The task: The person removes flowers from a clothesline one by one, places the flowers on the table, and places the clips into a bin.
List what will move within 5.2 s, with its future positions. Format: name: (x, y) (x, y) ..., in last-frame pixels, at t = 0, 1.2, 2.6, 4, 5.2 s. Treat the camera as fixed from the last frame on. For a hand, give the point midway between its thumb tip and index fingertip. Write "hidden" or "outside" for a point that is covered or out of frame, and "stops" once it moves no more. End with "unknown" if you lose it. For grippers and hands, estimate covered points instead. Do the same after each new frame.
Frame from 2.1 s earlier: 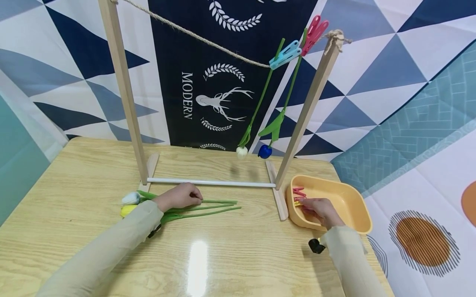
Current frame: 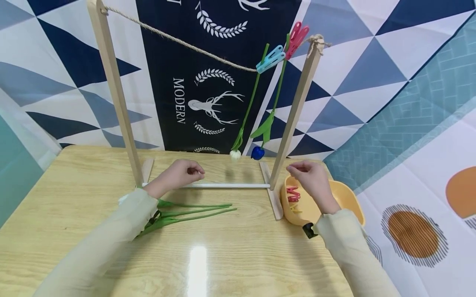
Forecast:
white tulip: (245, 117) (245, 117) (250, 113) (242, 113) (218, 125)
light blue clothespin: (271, 59) (271, 59) (271, 59) (269, 69) (282, 70)
left hand: (211, 176) (245, 112) (265, 98) (261, 100) (241, 113)
right hand: (296, 167) (290, 72) (289, 62) (285, 62) (302, 67)

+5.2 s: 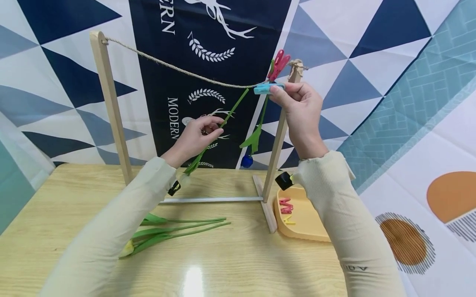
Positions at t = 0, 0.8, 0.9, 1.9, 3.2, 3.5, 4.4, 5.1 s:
white tulip: (210, 139) (179, 181) (180, 186) (176, 227) (175, 240) (174, 240) (174, 240) (179, 247)
light blue clothespin: (267, 88) (285, 146) (288, 152) (294, 195) (294, 211) (293, 210) (291, 211) (295, 214)
left hand: (231, 127) (217, 164) (215, 171) (212, 226) (211, 240) (210, 240) (210, 240) (216, 210)
right hand: (284, 86) (301, 144) (305, 152) (307, 194) (306, 211) (305, 211) (306, 212) (311, 174)

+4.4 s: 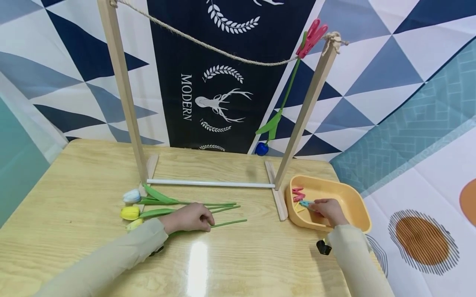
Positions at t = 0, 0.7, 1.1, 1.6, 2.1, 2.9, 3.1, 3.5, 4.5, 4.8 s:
white tulip: (186, 229) (192, 239) stops
dark blue tulip: (280, 111) (280, 111) (280, 111) (280, 111) (280, 111) (280, 111) (279, 111) (278, 111) (267, 112) (260, 115)
red clothespin: (312, 38) (312, 38) (312, 38) (312, 38) (312, 38) (308, 37) (307, 37) (307, 39) (313, 38) (326, 33)
left hand: (220, 228) (229, 199) (249, 151) (281, 107) (296, 98) (299, 98) (298, 98) (298, 99) (287, 101) (277, 106)
right hand: (321, 205) (331, 166) (344, 119) (344, 49) (342, 4) (323, 21) (320, 24) (318, 26) (326, 27) (343, 22)

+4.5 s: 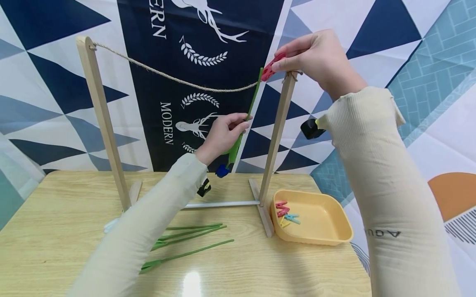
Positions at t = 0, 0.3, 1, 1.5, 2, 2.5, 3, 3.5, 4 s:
dark blue tulip: (242, 130) (235, 134) (223, 153) (211, 180) (199, 207) (195, 240) (192, 255) (190, 259) (188, 260)
red clothespin: (272, 68) (281, 64) (300, 90) (304, 125) (304, 167) (300, 194) (295, 209) (290, 218) (290, 222)
left hand: (258, 120) (250, 125) (239, 148) (232, 174) (222, 201) (220, 239) (220, 254) (220, 258) (217, 257)
right hand: (281, 60) (293, 56) (313, 84) (314, 122) (314, 164) (311, 191) (305, 206) (299, 213) (297, 219)

